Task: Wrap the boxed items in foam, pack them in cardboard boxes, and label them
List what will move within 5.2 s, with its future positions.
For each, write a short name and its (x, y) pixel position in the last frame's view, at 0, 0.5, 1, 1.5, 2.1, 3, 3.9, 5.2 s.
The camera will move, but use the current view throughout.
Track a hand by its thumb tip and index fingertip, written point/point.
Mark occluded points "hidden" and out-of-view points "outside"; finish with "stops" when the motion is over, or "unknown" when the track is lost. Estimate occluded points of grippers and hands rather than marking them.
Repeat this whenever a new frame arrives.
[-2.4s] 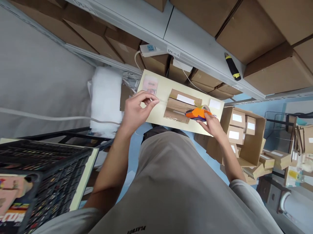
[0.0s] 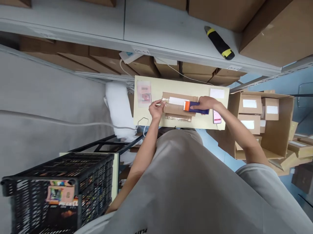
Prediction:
orange and blue tape dispenser: (195, 107) (212, 108) (199, 106) (197, 104) (204, 98) (172, 25) stops
small cardboard box: (178, 107) (178, 107) (178, 107) (178, 107) (173, 106) (171, 104) (175, 102) (174, 98)
left hand: (164, 102)/(162, 100) (165, 102)/(162, 101) (161, 104)/(159, 103) (159, 101)/(158, 100) (158, 93)/(155, 87) (156, 97)/(154, 93) (169, 99)/(156, 93) (154, 105)/(152, 97)
right hand: (189, 110)/(198, 109) (205, 111)/(213, 110) (197, 107)/(201, 106) (196, 105)/(201, 103) (204, 99)/(209, 101) (184, 89)/(194, 79) (183, 100)/(196, 98) (190, 106)/(194, 102)

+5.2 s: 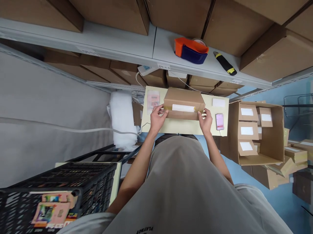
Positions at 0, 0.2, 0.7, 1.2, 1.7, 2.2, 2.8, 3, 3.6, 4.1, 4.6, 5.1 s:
small cardboard box: (183, 105) (182, 107) (181, 111) (182, 108) (181, 110) (180, 112) (184, 109) (184, 109) (189, 109) (183, 107) (184, 108) (199, 107)
foam-wrapped pink item: (153, 101) (153, 101) (153, 101) (153, 101) (153, 101) (153, 101) (153, 101) (153, 101) (153, 101) (153, 101) (154, 101) (186, 100)
left hand: (166, 111)/(165, 105) (165, 119)/(167, 115) (162, 102)/(166, 102) (164, 112)/(165, 111) (165, 116)/(164, 112) (166, 123)/(161, 112) (172, 111)/(169, 102) (167, 107)/(166, 105) (160, 104)/(161, 104) (155, 105)/(147, 103) (154, 104)/(151, 101) (181, 106)/(174, 102)
right hand: (199, 112)/(201, 108) (197, 120)/(197, 119) (203, 104)/(198, 109) (200, 111)/(196, 117) (193, 115)/(191, 118) (189, 114)/(190, 113) (200, 115)/(198, 111) (202, 114)/(199, 110) (205, 111)/(206, 106) (188, 116)/(189, 113) (192, 115)/(191, 112) (195, 109)/(194, 105)

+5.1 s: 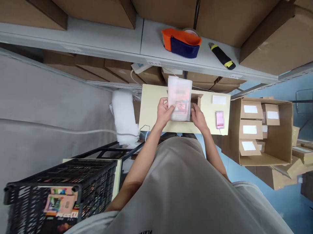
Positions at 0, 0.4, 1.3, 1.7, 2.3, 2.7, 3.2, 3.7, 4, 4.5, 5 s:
small cardboard box: (195, 106) (177, 105) (181, 108) (180, 107) (183, 107) (172, 107) (168, 114) (167, 112) (167, 112) (167, 111) (174, 109)
foam-wrapped pink item: (179, 99) (192, 104) (178, 106) (178, 107) (171, 110) (171, 110) (171, 110) (171, 110) hidden hidden hidden
left hand: (175, 105)/(168, 101) (189, 108)/(183, 104) (171, 111)/(170, 105) (169, 111)/(168, 105) (174, 110)/(170, 108) (154, 110)/(154, 109) (165, 127)/(159, 114) (158, 109)/(158, 99) (158, 113)/(160, 110) (158, 109)/(156, 107) (163, 106)/(163, 106)
right hand: (191, 108)/(191, 103) (196, 106)/(195, 105) (185, 104)/(182, 103) (186, 106)/(183, 106) (198, 111)/(197, 111) (193, 111)/(191, 111) (181, 128)/(183, 120) (186, 114)/(191, 100) (187, 114)/(190, 104) (187, 111)/(190, 108) unknown

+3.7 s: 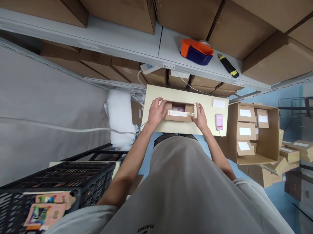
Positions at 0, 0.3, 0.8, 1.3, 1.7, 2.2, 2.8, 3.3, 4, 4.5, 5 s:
orange and blue tape dispenser: (197, 52) (197, 52) (197, 52) (197, 52) (197, 52) (192, 47) (180, 102) (178, 108) (185, 112) (186, 113) (186, 114)
left hand: (167, 110)/(167, 100) (165, 113)/(167, 110) (165, 110)/(163, 108) (170, 107)/(170, 107) (177, 88)/(179, 85) (181, 80)/(183, 79) (177, 114)/(176, 112) (163, 110)/(161, 99) (172, 122)/(175, 116) (170, 121)/(176, 113) (172, 119)/(177, 112)
right hand: (191, 115)/(197, 103) (192, 115)/(196, 106) (192, 112)/(194, 110) unknown

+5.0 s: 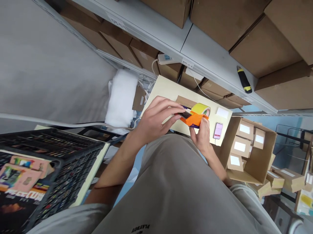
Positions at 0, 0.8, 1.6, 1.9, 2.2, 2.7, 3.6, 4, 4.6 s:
orange and blue tape dispenser: (195, 116) (198, 124) (193, 110) (193, 111) (193, 111) (195, 113) (212, 119) (208, 118) (218, 92)
left hand: (181, 118)/(187, 112) (166, 105)/(165, 106) (169, 103)/(167, 104) (176, 106)/(174, 106) (175, 105)/(173, 106) (176, 105)/(174, 106) (175, 105)/(173, 105) (175, 105)/(173, 105) (191, 86)/(191, 83)
right hand: (191, 126)/(193, 118) (199, 129)/(201, 126) (188, 109)/(196, 113) (188, 111)/(196, 114) (189, 111)/(196, 114) (190, 115)/(197, 115) (208, 122)/(214, 123) (207, 121)/(208, 119) (219, 99)/(222, 96)

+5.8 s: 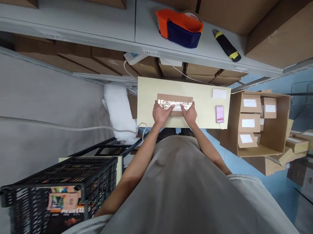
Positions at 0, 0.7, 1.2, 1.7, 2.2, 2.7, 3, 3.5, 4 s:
orange and blue tape dispenser: (180, 29) (180, 29) (180, 29) (180, 29) (180, 29) (178, 27) (179, 58) (197, 118) (201, 124)
small cardboard box: (175, 105) (175, 105) (173, 96) (172, 104) (170, 106) stops
left hand: (172, 105)/(159, 100) (161, 103)/(158, 99) (161, 102)/(156, 96) (154, 115)/(156, 111) (148, 80)/(152, 75) (145, 88)/(150, 83) (166, 104)/(168, 100) (194, 127)/(193, 124) (194, 131)/(188, 123)
right hand: (184, 105)/(193, 101) (191, 106)/(194, 105) (187, 102)/(192, 102) (186, 117)/(187, 117) (190, 64)/(192, 51) (184, 39)/(187, 25) (179, 74)/(182, 66) (196, 128)/(191, 118) (199, 132)/(197, 124)

